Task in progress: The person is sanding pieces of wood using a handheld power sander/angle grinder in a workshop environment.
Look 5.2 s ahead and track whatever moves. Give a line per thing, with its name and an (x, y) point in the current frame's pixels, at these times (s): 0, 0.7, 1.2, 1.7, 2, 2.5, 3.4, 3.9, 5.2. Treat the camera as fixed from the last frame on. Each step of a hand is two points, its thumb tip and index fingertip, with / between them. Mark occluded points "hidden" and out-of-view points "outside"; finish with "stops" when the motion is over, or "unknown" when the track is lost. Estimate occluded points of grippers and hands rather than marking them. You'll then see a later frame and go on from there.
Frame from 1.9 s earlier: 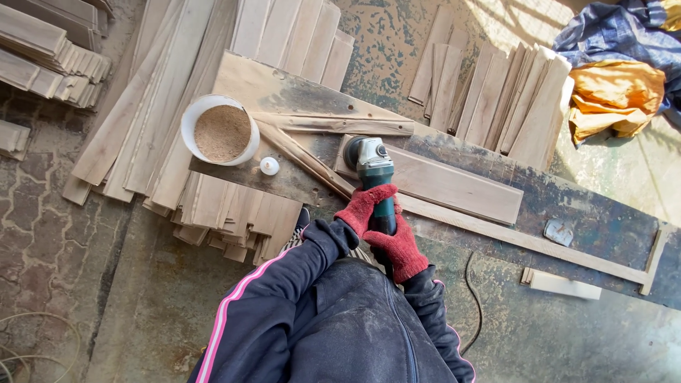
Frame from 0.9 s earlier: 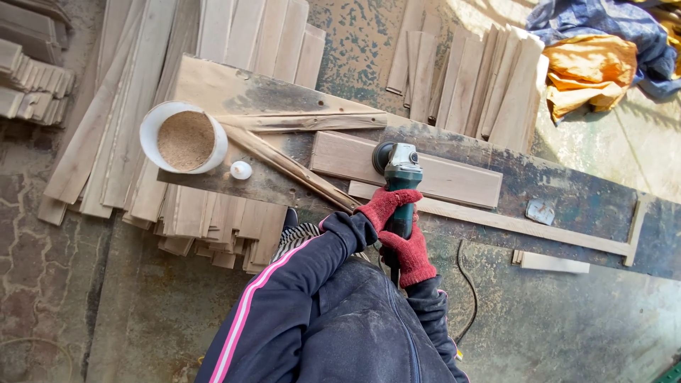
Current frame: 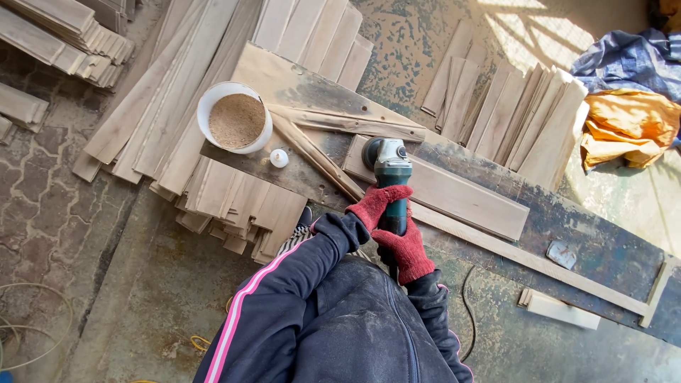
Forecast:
teal and silver angle grinder: (393, 181) (406, 186) (428, 194) (376, 176) (404, 182) (438, 200) (416, 187) (427, 192) (413, 205)
left hand: (409, 192)/(401, 189) (425, 200)/(415, 197) (444, 209)/(433, 205) (399, 184)/(387, 182) (421, 196)/(413, 192) (452, 214)/(441, 210) (430, 199)/(420, 193) (444, 205)/(432, 201) (430, 218)/(420, 214)
right hand: (369, 232)/(386, 228) (379, 237)/(396, 232) (395, 238)/(410, 237) (358, 232)/(376, 225) (378, 233)/(394, 228) (402, 241)/(417, 242) (386, 233)/(402, 230) (396, 238)/(411, 235) (382, 257)/(400, 251)

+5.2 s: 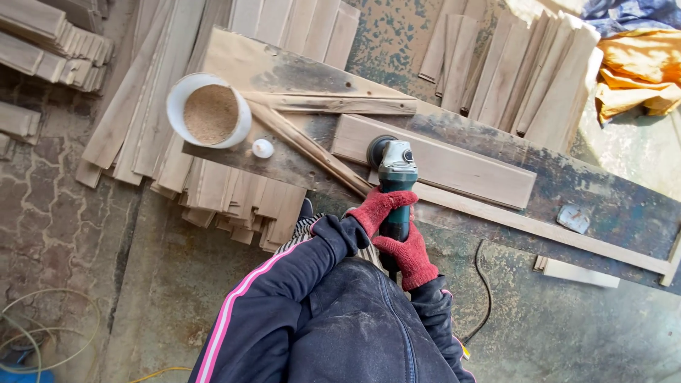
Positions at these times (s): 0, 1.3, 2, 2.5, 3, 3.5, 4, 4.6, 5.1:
teal and silver angle grinder: (397, 185) (370, 176) (372, 176) (374, 179) (381, 181) (428, 196) (421, 194) (424, 197) (407, 185)
left hand: (414, 197)/(406, 194) (392, 186)/(383, 181) (391, 186)/(382, 181) (394, 187)/(384, 183) (400, 192)/(390, 186) (444, 213)/(433, 205) (438, 209)/(426, 202) (441, 211)/(427, 204) (424, 197)/(412, 191)
right hand: (367, 241)/(388, 233) (348, 235)/(369, 221) (351, 237)/(370, 223) (352, 241)/(371, 229) (355, 244)/(376, 230) (387, 245)/(405, 244) (386, 244)/(405, 241) (390, 246)/(408, 242) (378, 236)/(396, 231)

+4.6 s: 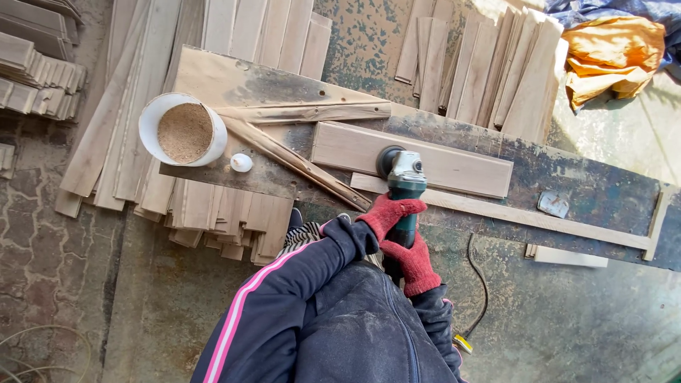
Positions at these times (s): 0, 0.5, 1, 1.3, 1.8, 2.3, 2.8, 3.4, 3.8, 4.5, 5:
teal and silver angle grinder: (405, 193) (387, 183) (365, 170) (397, 177) (372, 172) (353, 170) (347, 171) (386, 175) (351, 172) (403, 184) (350, 172)
left hand: (422, 205)/(409, 200) (405, 193)/(393, 188) (387, 173)/(376, 173) (418, 183)/(406, 180) (392, 178)/(382, 175) (378, 174)/(368, 173) (372, 173)/(361, 173) (402, 183)/(392, 179) (376, 173)/(365, 173) (418, 193)/(408, 189) (369, 174)/(361, 173)
right hand: (376, 244)/(393, 238) (363, 235)/(381, 228) (350, 235)/(369, 221) (374, 231)/(391, 225) (354, 232)/(372, 223) (338, 232)/(358, 221) (331, 233)/(353, 220) (361, 228)/(379, 223) (335, 235)/(356, 222) (372, 234)/(389, 232) (336, 232)/(353, 222)

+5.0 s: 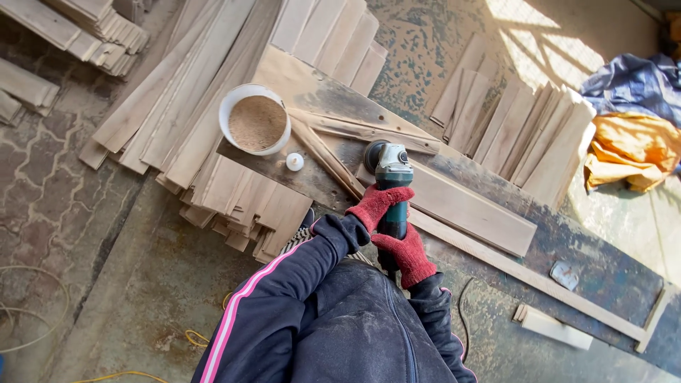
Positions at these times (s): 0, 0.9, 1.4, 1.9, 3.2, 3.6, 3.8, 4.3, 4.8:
teal and silver angle grinder: (394, 185) (394, 184) (446, 209) (418, 199) (453, 218) (419, 195) (398, 188) (394, 185) (388, 189)
left hand: (412, 192)/(400, 189) (414, 191)/(401, 188) (461, 220)/(446, 213) (437, 209)/(421, 204) (466, 230)/(450, 220) (435, 204)/(421, 198) (417, 194)/(404, 191) (411, 192)/(400, 188) (413, 196)/(398, 194)
right hand: (369, 238)/(385, 233) (368, 240)/(387, 234) (404, 247)/(417, 250) (385, 245)/(400, 244) (420, 241)/(424, 252) (393, 233)/(403, 239) (374, 234)/(389, 236) (372, 233)/(389, 235) (367, 235)/(384, 235)

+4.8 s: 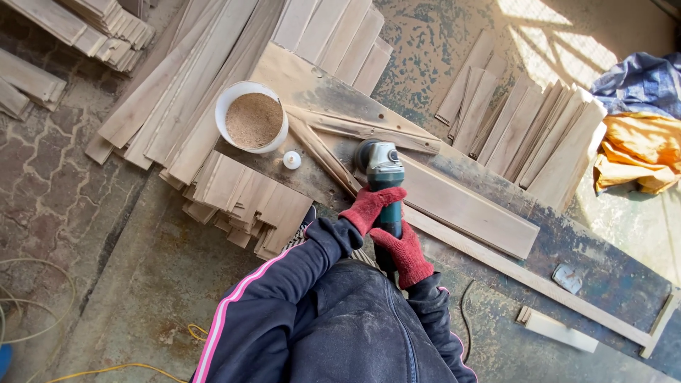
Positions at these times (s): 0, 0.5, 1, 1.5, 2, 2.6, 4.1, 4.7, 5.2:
teal and silver angle grinder: (385, 184) (444, 212) (418, 198) (382, 182) (442, 212) (419, 205) (391, 194) (427, 222) (400, 207)
left hand: (410, 191)/(396, 190) (455, 224)/(442, 216) (433, 209)/(420, 203) (405, 188)/(391, 186) (457, 224)/(443, 216) (439, 219)/(423, 211) (419, 205)/(402, 201) (442, 234)/(427, 226) (428, 220)/(408, 214)
right hand: (364, 230)/(381, 230) (404, 241)/(413, 249) (391, 238)/(403, 242) (363, 231)/(379, 231) (407, 244)/(417, 251) (388, 243)/(401, 246) (368, 244)/(383, 239) (396, 260)/(409, 262) (376, 254)/(390, 249)

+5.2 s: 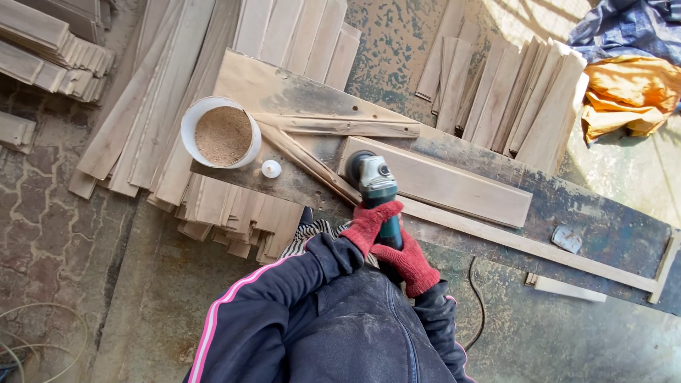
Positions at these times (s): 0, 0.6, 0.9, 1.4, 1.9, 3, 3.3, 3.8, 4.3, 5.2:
teal and silver angle grinder: (380, 198) (434, 205) (401, 192) (422, 192) (433, 194) (457, 207) (416, 192) (427, 197) (392, 195) (426, 204)
left hand: (410, 207)/(392, 202) (452, 216)/(435, 208) (417, 198)/(406, 194) (436, 197)/(427, 196) (458, 207)/(442, 200) (475, 218)/(452, 209) (436, 200)/(419, 196) (444, 204)/(427, 200) (412, 198)/(396, 198) (444, 215)/(428, 208)
right hand: (360, 249)/(376, 241) (399, 242)/(410, 246) (382, 235)/(395, 231) (404, 234)/(412, 230) (408, 235)/(417, 234) (433, 250)/(441, 252) (405, 244)/(415, 241) (406, 243)/(417, 243) (384, 248)/(396, 238) (403, 249)/(414, 250)

